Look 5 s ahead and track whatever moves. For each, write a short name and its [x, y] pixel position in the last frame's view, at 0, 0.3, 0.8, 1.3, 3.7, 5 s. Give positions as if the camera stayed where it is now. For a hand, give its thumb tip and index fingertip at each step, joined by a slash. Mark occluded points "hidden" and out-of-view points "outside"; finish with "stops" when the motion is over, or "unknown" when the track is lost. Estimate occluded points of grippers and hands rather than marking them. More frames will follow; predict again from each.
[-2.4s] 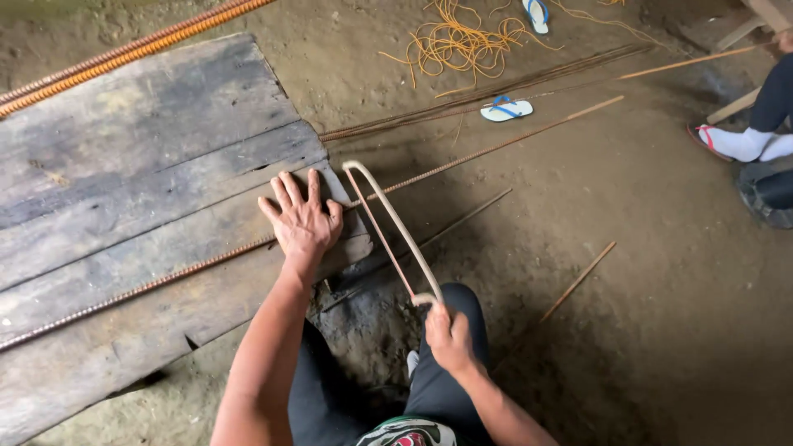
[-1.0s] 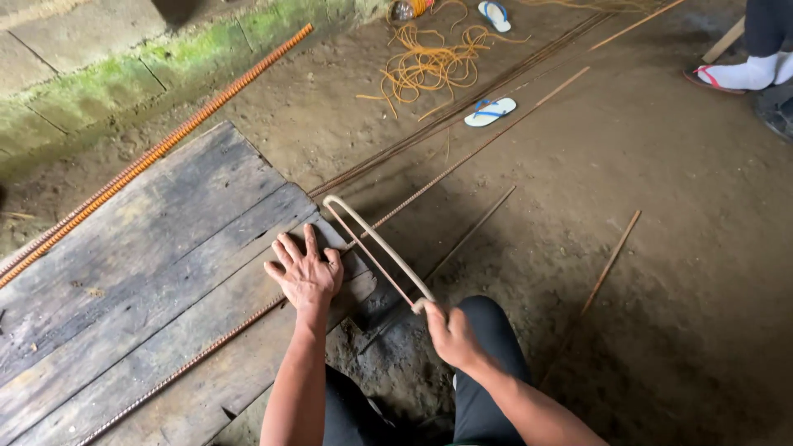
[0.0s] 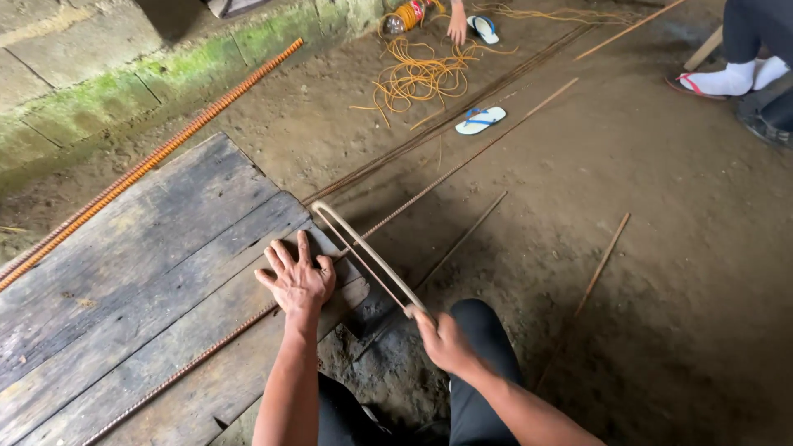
hacksaw with bent rebar frame: [369, 260] [365, 252] [364, 254] [328, 221] [367, 222] [344, 203]
right hand: [416, 314]/[413, 322] [413, 308]/[401, 308] [412, 310]/[419, 328] [377, 265]/[370, 278] [441, 284]/[425, 271] [414, 247]/[412, 263]

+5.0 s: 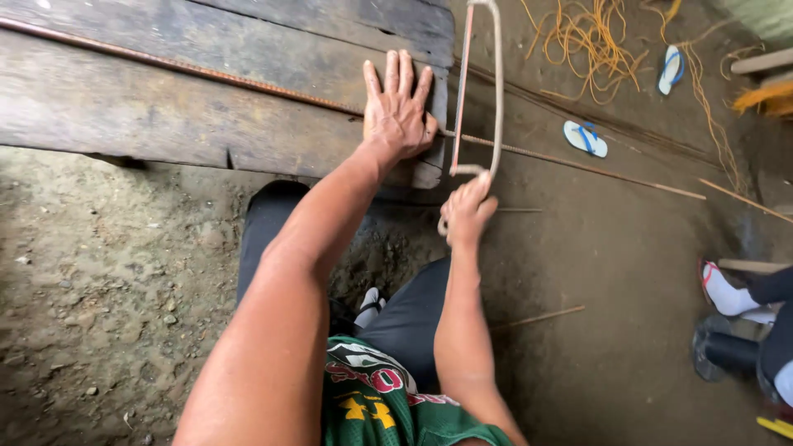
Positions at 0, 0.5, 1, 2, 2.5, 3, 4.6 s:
hacksaw with bent rebar frame: [480, 97] [471, 190] [471, 188] [470, 86] [454, 197] [449, 191] [440, 189]
right hand: [487, 194]/[470, 203] [473, 283]/[461, 303] [481, 281]/[466, 283] [461, 163]/[449, 176] [441, 278]/[445, 278] [431, 280]/[429, 292] [438, 294]/[430, 297]

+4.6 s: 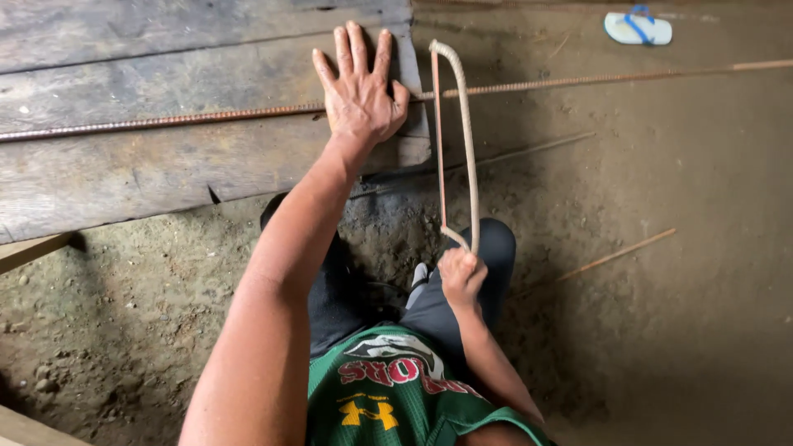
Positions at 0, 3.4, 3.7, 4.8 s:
hacksaw with bent rebar frame: [455, 149] [444, 39] [451, 158] [442, 48]
right hand: [477, 261]/[470, 265] [449, 159]/[447, 142] [457, 253]/[462, 251] [430, 149]/[445, 129]

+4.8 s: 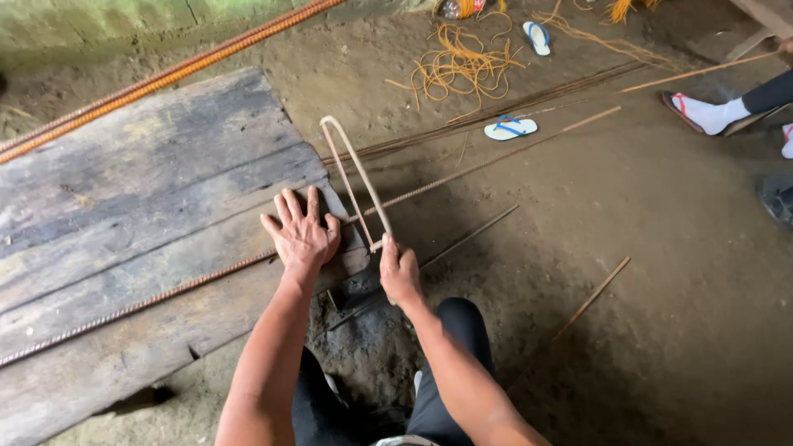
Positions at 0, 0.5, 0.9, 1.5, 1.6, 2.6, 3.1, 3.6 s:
hacksaw with bent rebar frame: [357, 186] [384, 225] [377, 204] [391, 223] [399, 238] [374, 192] [380, 187] [387, 234]
left hand: [331, 219]/[312, 191] [330, 216]/[311, 185] [325, 215]/[307, 185] [328, 215]/[309, 186] [329, 216]/[309, 186] [335, 212]/[307, 187] [278, 206]/[254, 192] unknown
right hand: [374, 257]/[380, 239] [421, 311]/[416, 303] [429, 292]/[418, 277] [450, 308]/[436, 293] [460, 326]/[446, 313] [423, 254]/[417, 277] [433, 260]/[426, 258] [434, 304]/[433, 332]

